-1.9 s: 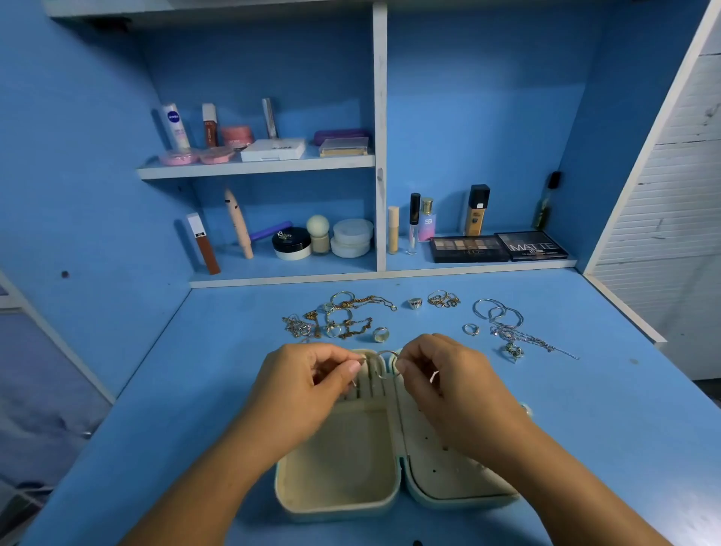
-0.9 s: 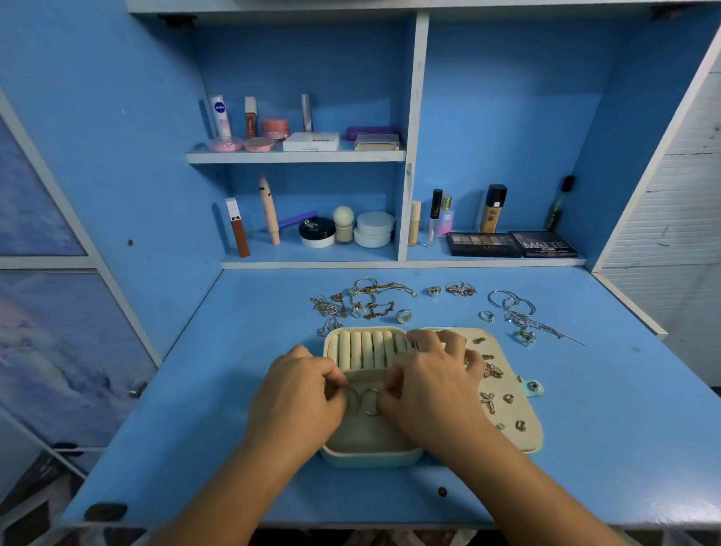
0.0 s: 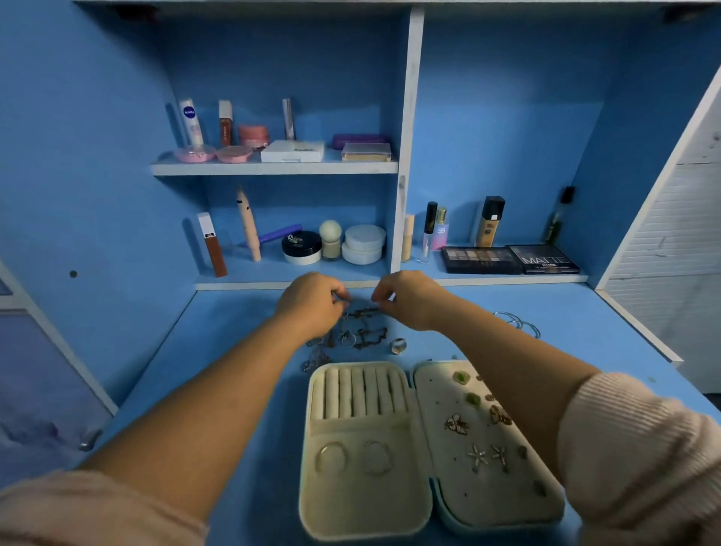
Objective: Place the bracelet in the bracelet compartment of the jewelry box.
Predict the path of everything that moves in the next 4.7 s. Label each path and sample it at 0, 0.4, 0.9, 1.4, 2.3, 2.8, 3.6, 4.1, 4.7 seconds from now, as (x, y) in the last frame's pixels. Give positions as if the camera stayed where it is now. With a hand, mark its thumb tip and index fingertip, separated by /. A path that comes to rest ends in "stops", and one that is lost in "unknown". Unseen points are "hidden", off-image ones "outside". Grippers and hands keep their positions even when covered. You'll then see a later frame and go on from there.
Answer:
large gold hoop: (352, 328) (352, 327) (352, 327) hidden hidden (339, 478) stops
large gold hoop: (361, 306) (365, 303) (369, 299) (385, 311) (420, 401) (394, 428) (380, 478) stops
left hand: (339, 302)/(349, 297) (358, 315)/(356, 308) (358, 309)/(353, 306) (354, 300)/(354, 304) (345, 407)/(349, 434) (329, 429)/(336, 405) (316, 449)/(318, 406) (429, 343)/(431, 322) (504, 304)/(509, 293)
right hand: (380, 299)/(373, 297) (365, 300)/(377, 300) (376, 293)/(388, 303) (396, 293)/(387, 292) (437, 388)/(422, 383) (409, 408)/(391, 400) (377, 442)/(371, 437) (527, 344)/(515, 337) (540, 322)/(544, 332)

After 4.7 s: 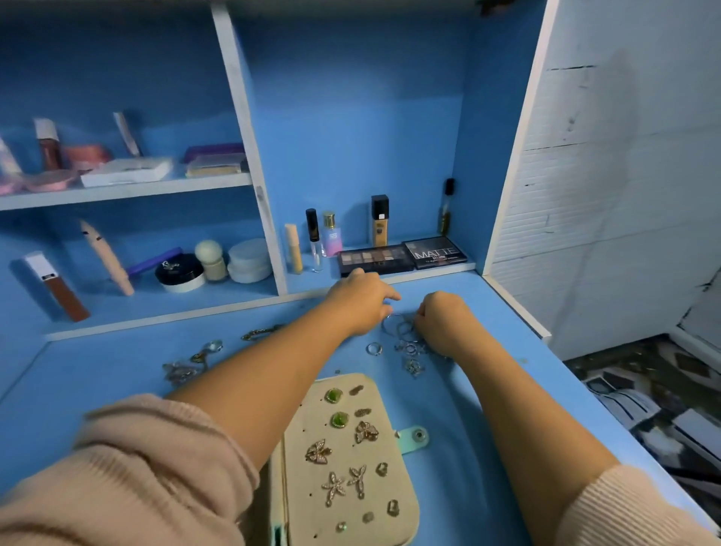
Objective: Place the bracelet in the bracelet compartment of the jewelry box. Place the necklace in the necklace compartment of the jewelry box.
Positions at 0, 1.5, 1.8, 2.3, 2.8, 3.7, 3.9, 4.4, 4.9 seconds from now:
mint jewelry box: (310, 467) (310, 467) (310, 467) (310, 467) (310, 467) (310, 467) (310, 467) (297, 474) (285, 489)
large silver hoop: (395, 324) (324, 350) (267, 389) (155, 539) outside stops
large silver hoop: (410, 330) (396, 319) (339, 359) (251, 477) (248, 504) outside outside stops
left hand: (392, 304)/(399, 292) (317, 330)/(325, 325) (257, 367)/(266, 361) (162, 496)/(173, 500) (185, 528)/(195, 527) (134, 533)/(159, 476) (133, 533)/(158, 476) (134, 534)/(160, 475) outside/(160, 476)
right hand: (428, 317)/(430, 327) (414, 318)/(413, 324) (343, 334)/(333, 321) (261, 443)/(256, 443) (252, 470)/(250, 460) (226, 522)/(245, 519) (220, 525)/(229, 494) (357, 389)/(376, 363) (324, 366)/(315, 346)

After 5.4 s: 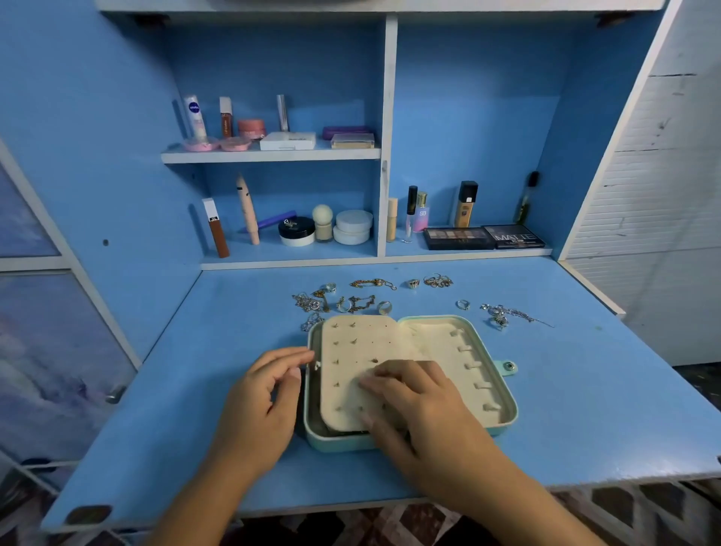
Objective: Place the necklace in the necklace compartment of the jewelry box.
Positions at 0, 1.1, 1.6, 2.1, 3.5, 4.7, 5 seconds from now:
mint jewelry box: (403, 381) (402, 381) (408, 390) (415, 397) (413, 390) stops
left hand: (298, 365)/(317, 356) (330, 311)/(319, 350) (332, 370)/(337, 364) (353, 377)/(343, 397) (343, 358)/(340, 366) (340, 341)/(337, 329) (340, 340)/(337, 329)
right hand: (365, 410)/(358, 378) (443, 384)/(469, 379) (456, 375)/(476, 379) (458, 359)/(462, 346) (443, 348)/(445, 332) (380, 281)/(372, 275) (377, 279)/(378, 277)

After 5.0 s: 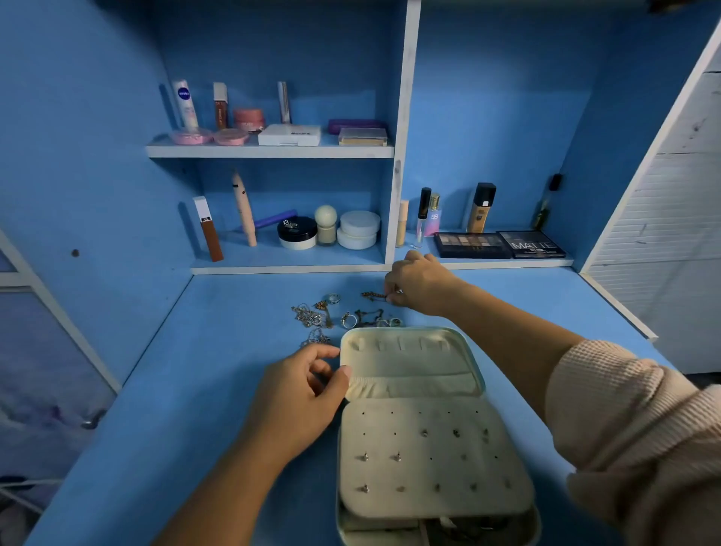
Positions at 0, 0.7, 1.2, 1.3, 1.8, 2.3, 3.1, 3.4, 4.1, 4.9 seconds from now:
gold beaded bracelet: (377, 296) (395, 285) (437, 274) (435, 299) (435, 343) (421, 315) (440, 314) (442, 309) (447, 322) (437, 353)
left hand: (346, 366)/(342, 352) (351, 369)/(350, 331) (358, 375)/(353, 335) (356, 371)/(351, 337) (443, 328)/(448, 333) (411, 312)/(415, 311) (439, 303)/(447, 304) (431, 304)/(428, 307) (419, 348)/(400, 316) (407, 364)/(392, 329)
right hand: (385, 291)/(386, 288) (404, 258)/(399, 265) (436, 244)/(423, 242) (439, 264)/(423, 257) (446, 281)/(431, 275) (491, 289)/(469, 287) (420, 342)/(419, 328) (452, 315)/(447, 325) (449, 316)/(453, 322) (445, 315)/(445, 325)

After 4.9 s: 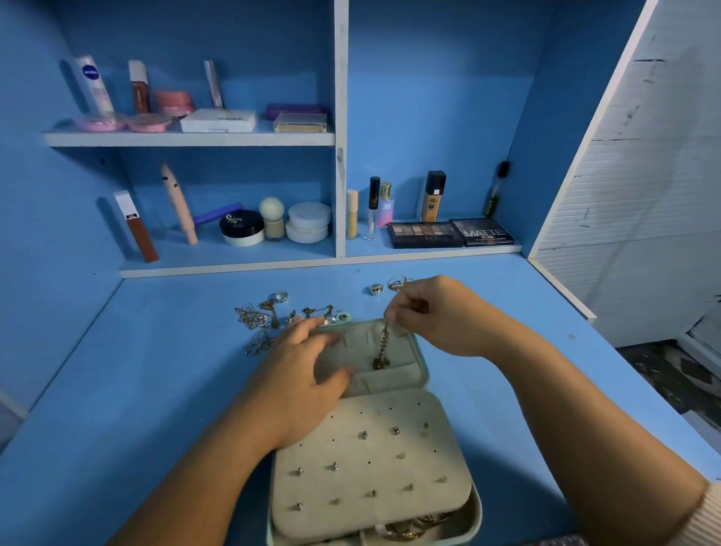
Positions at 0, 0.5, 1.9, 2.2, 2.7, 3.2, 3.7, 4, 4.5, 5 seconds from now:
gold beaded bracelet: (383, 349) (384, 345) (390, 341) (392, 351) (401, 354) (403, 347) (403, 349) (394, 345) (398, 358) (400, 359)
right hand: (391, 309)/(391, 320) (395, 310)/(403, 318) (395, 350)/(404, 349) (396, 341)/(392, 333) (401, 331)/(415, 336) (396, 310)/(402, 305) (395, 316)/(400, 311) (387, 334)/(392, 330) (400, 368)/(402, 366) (422, 350)/(403, 329)

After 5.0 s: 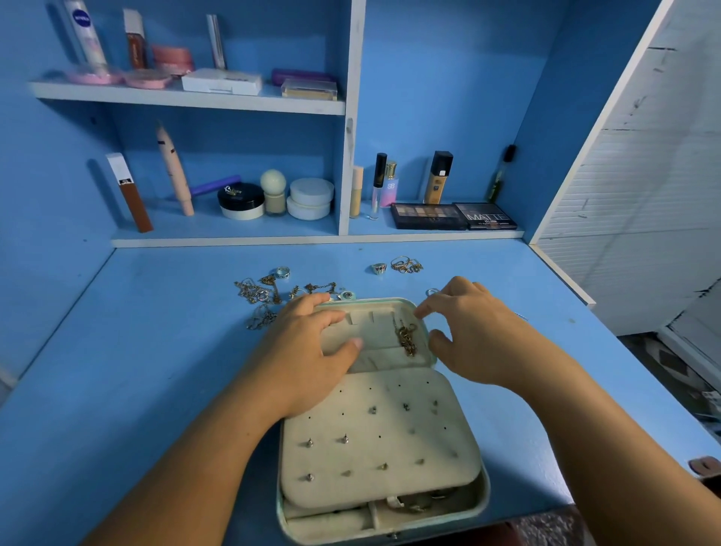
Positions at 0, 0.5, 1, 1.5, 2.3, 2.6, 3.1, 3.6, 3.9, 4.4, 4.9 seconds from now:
thin chain necklace: (408, 266) (408, 266) (408, 266) (408, 266) (406, 265) (410, 266) (424, 240) (410, 269) (388, 289) (382, 324) (368, 341)
left hand: (359, 333)/(346, 304) (371, 356)/(356, 354) (365, 343)/(359, 356) (361, 350)/(359, 347) (351, 341)/(333, 286) (354, 339)/(334, 279) (374, 332)/(354, 268) (418, 235)/(424, 241) (365, 294)/(370, 300) (367, 343)/(370, 354) (329, 329)/(323, 294)
right hand: (429, 328)/(409, 307) (405, 350)/(398, 337) (414, 329)/(391, 338) (399, 334)/(402, 343) (418, 260)/(419, 265) (415, 257)/(424, 260) (437, 177)/(437, 193) (411, 187)/(403, 183) (403, 232)/(394, 230) (388, 290)/(381, 287) (376, 307)/(371, 303)

